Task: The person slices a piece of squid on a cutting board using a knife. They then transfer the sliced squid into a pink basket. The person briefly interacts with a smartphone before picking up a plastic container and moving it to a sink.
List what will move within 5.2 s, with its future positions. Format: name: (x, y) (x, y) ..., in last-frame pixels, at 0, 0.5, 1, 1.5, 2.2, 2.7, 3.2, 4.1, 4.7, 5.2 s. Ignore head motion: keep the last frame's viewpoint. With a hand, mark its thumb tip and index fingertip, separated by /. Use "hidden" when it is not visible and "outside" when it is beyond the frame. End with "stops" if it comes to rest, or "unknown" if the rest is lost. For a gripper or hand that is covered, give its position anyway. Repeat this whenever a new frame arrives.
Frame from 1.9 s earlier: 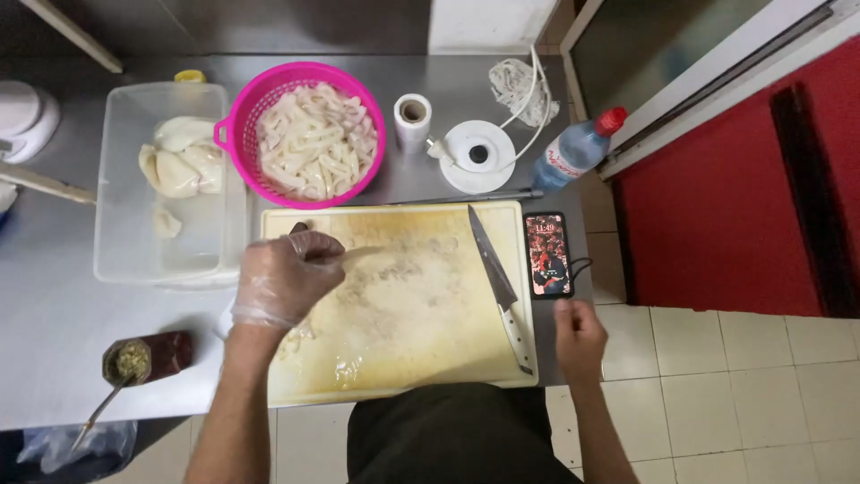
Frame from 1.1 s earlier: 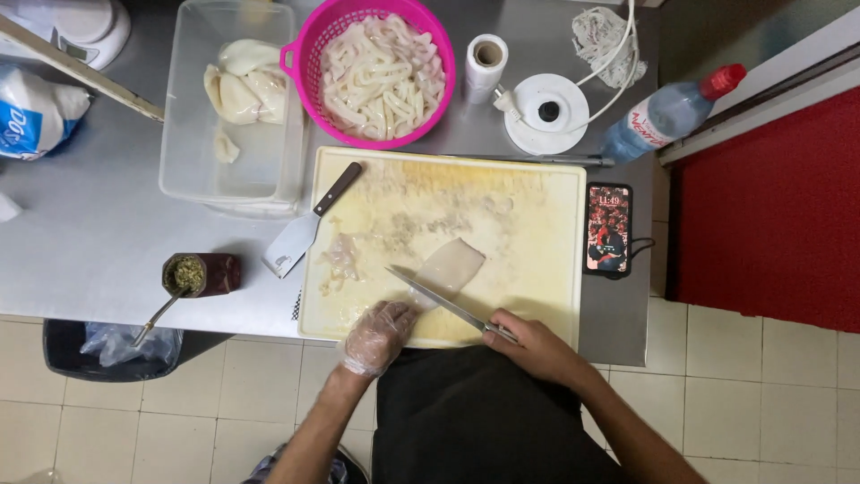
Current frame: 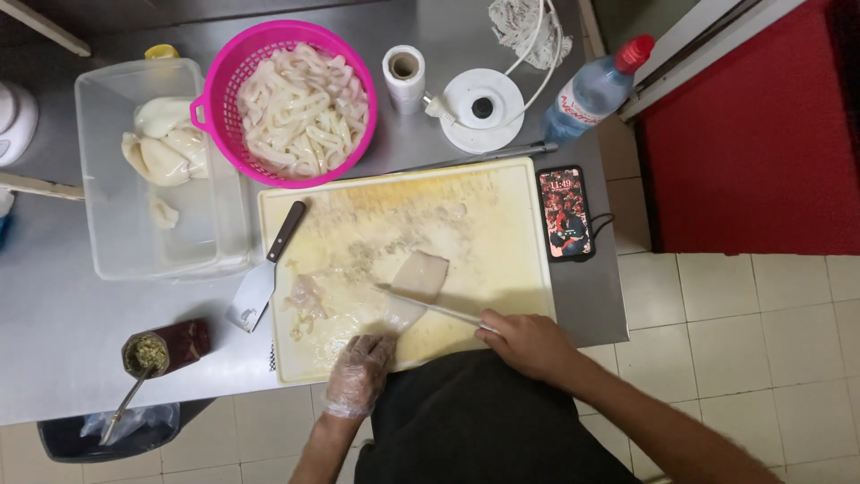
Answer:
white-handled kitchen knife: (450, 312) (457, 297) (455, 299) (477, 275) (473, 271) (473, 278) (448, 301) (474, 277) (488, 263) (433, 303)
whole squid tube: (415, 286) (415, 286) (412, 285) (415, 287) (416, 286) (416, 286) (406, 287) (394, 268) (403, 256) (411, 272)
left hand: (379, 357)/(393, 334) (365, 352)/(396, 331) (389, 334)/(384, 330) (391, 341)/(385, 333) (389, 343)/(382, 337) (383, 338)/(377, 336) (381, 327)/(378, 328) (376, 312)/(366, 315) (403, 293)/(404, 287) (396, 333)/(398, 333)
right hand: (481, 335)/(489, 331) (487, 317)/(507, 324) (486, 323)/(499, 325) (505, 304)/(512, 308) (502, 304)/(509, 306) (501, 305)/(506, 311) (482, 327)/(490, 332) (495, 311)/(497, 322) (483, 298)/(485, 311) (456, 318)/(469, 323)

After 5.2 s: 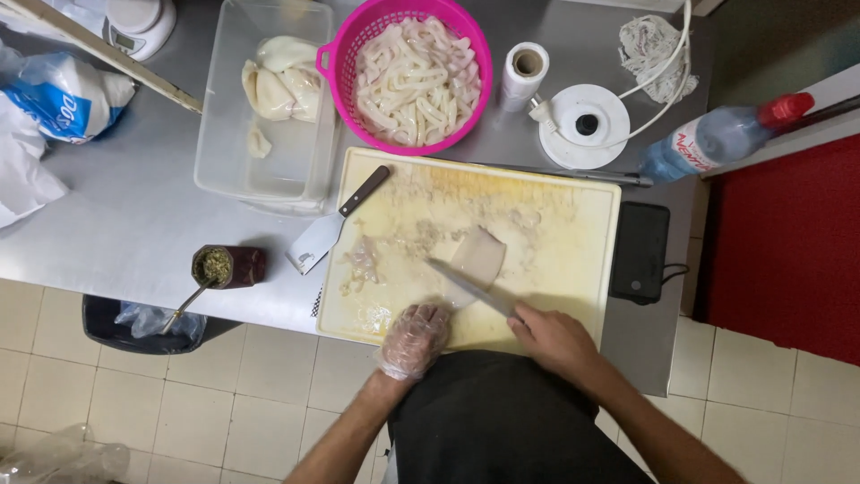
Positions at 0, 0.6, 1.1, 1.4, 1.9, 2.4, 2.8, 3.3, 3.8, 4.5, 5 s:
white-handled kitchen knife: (490, 300) (534, 267) (555, 251) (546, 258) (545, 260) (556, 293) (563, 294) (564, 292) (555, 302) (574, 291) (554, 302)
whole squid tube: (473, 263) (477, 268) (493, 245) (492, 244) (490, 252) (488, 259) (487, 257) (492, 257) (492, 259) (486, 257) (481, 264)
left hand: (443, 318)/(444, 318) (441, 316)/(444, 314) (491, 273)/(505, 256) (490, 276)/(504, 255) (484, 286)/(499, 262) (488, 280)/(493, 259) (490, 274)/(493, 254) (488, 271)/(491, 254) (489, 270)/(495, 247) (481, 270)/(487, 250) (479, 264)/(480, 247)
right hand: (511, 320)/(520, 330) (552, 295)/(560, 311) (562, 299)/(565, 305) (561, 305)/(564, 307) (563, 305)/(563, 303) (589, 326)/(591, 344) (598, 325)/(605, 348) (589, 324)/(598, 345) (573, 338)/(584, 357) (591, 327)/(600, 343) (579, 336)/(586, 352)

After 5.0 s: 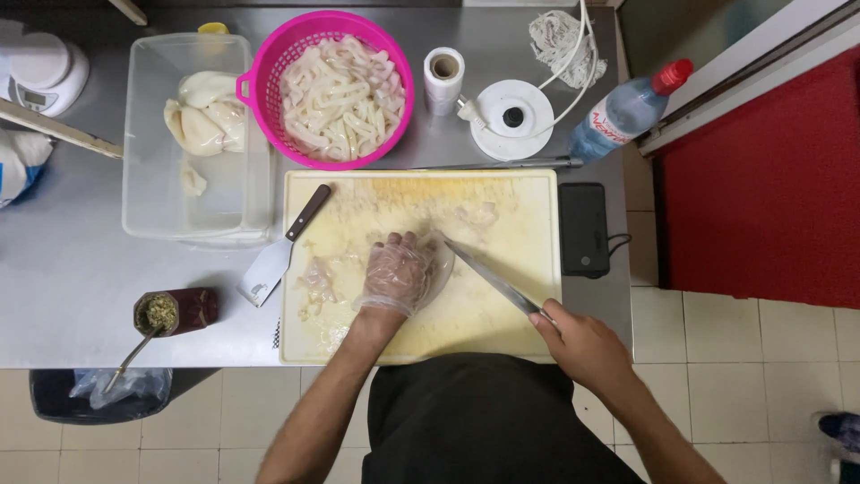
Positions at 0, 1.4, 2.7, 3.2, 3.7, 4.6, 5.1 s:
white-handled kitchen knife: (509, 290) (505, 290) (486, 260) (500, 257) (493, 277) (463, 309) (485, 296)
whole squid tube: (438, 266) (420, 274) (440, 254) (444, 258) (439, 269) stops
left hand: (436, 267)/(435, 250) (437, 211)/(421, 199) (456, 266)/(458, 256) (438, 282)/(440, 275) (427, 292)/(429, 265) (411, 317)/(416, 305) (416, 323)/(418, 313)
right hand: (537, 319)/(547, 333) (528, 317)/(542, 334) (519, 270)/(531, 296) (529, 265)/(538, 293) (522, 289)/(531, 319) (493, 326)/(514, 345) (510, 312)/(523, 330)

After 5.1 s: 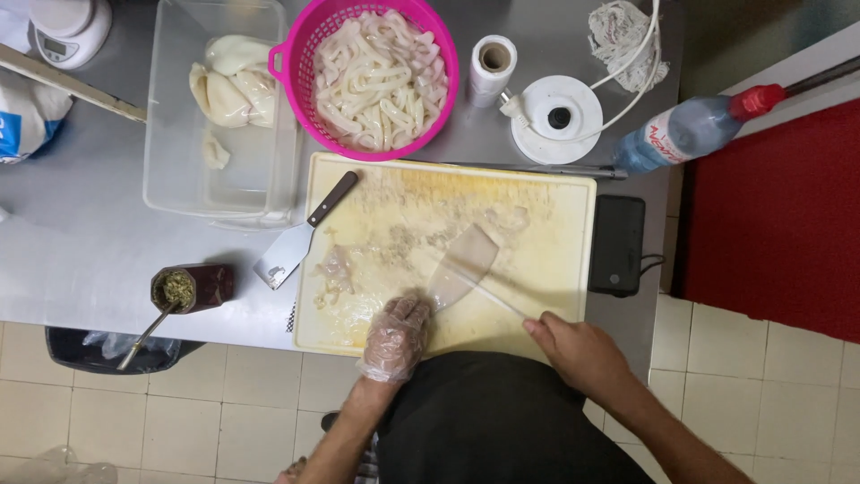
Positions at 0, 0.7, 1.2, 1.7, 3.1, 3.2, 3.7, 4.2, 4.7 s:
white-handled kitchen knife: (505, 304) (537, 282) (518, 289) (539, 288) (504, 317) (504, 309) (506, 295) (509, 300) (494, 264)
right hand: (530, 325)/(540, 342) (554, 310)/(561, 334) (548, 315)/(556, 338) (562, 308)/(570, 330) (529, 346)/(543, 357) (527, 339)/(544, 345) (519, 327)/(539, 331) (530, 333)/(548, 341) (507, 292)/(524, 301)

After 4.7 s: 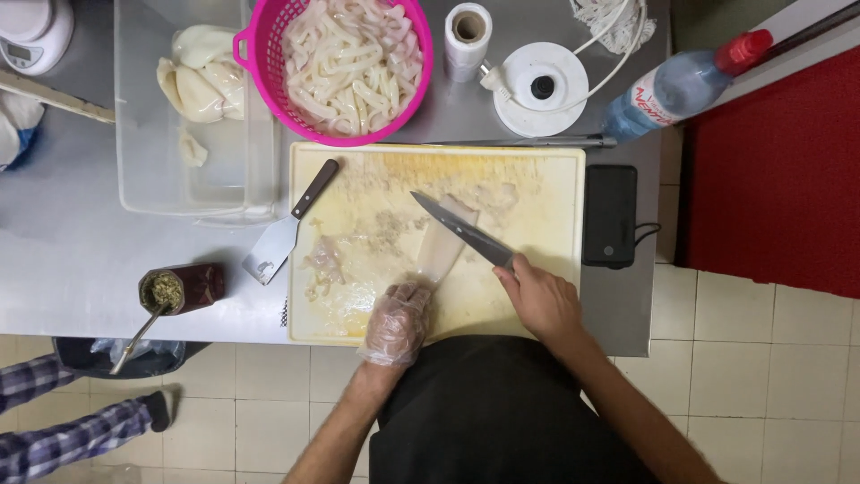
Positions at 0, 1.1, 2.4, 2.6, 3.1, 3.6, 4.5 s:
white-handled kitchen knife: (484, 245) (530, 224) (512, 247) (512, 247) (511, 250) (512, 262) (457, 284)
whole squid tube: (443, 242) (444, 217) (421, 266) (422, 267) (416, 266) (411, 258) (422, 265)
left hand: (430, 299)/(433, 294) (451, 263)/(458, 232) (399, 257)/(420, 240) (404, 264)/(426, 244) (408, 243)/(417, 240) (398, 288)/(391, 283) (423, 294)/(417, 295)
right hand: (498, 273)/(517, 280) (547, 256)/(552, 281) (526, 292)/(538, 282) (528, 292)/(539, 281) (522, 297)/(539, 282) (527, 294)/(530, 315) (479, 318)/(489, 319)

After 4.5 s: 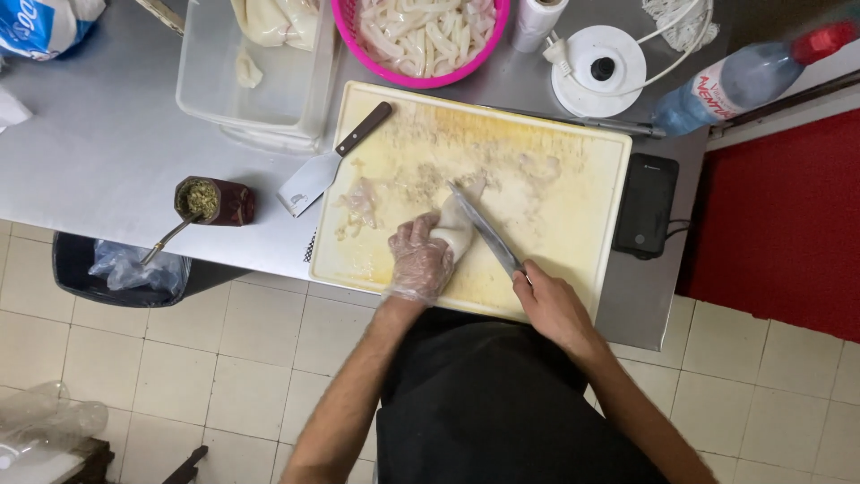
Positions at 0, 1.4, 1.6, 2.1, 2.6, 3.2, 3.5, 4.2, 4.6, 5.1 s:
whole squid tube: (456, 226) (466, 241) (463, 239) (459, 237) (456, 223) (466, 235) (464, 233) (468, 233) (467, 232) (473, 238)
left hand: (452, 253)/(445, 255) (480, 279)/(470, 271) (473, 272)/(467, 272) (477, 270)/(456, 266) (472, 266)/(464, 242) (470, 273)/(474, 267) (465, 255)/(460, 257) (470, 260)/(468, 261) (470, 259)/(462, 258) (476, 253)/(474, 258)
right hand: (513, 276)/(519, 283) (522, 281)/(528, 291) (522, 282)/(527, 291) (520, 282)/(527, 295) stops

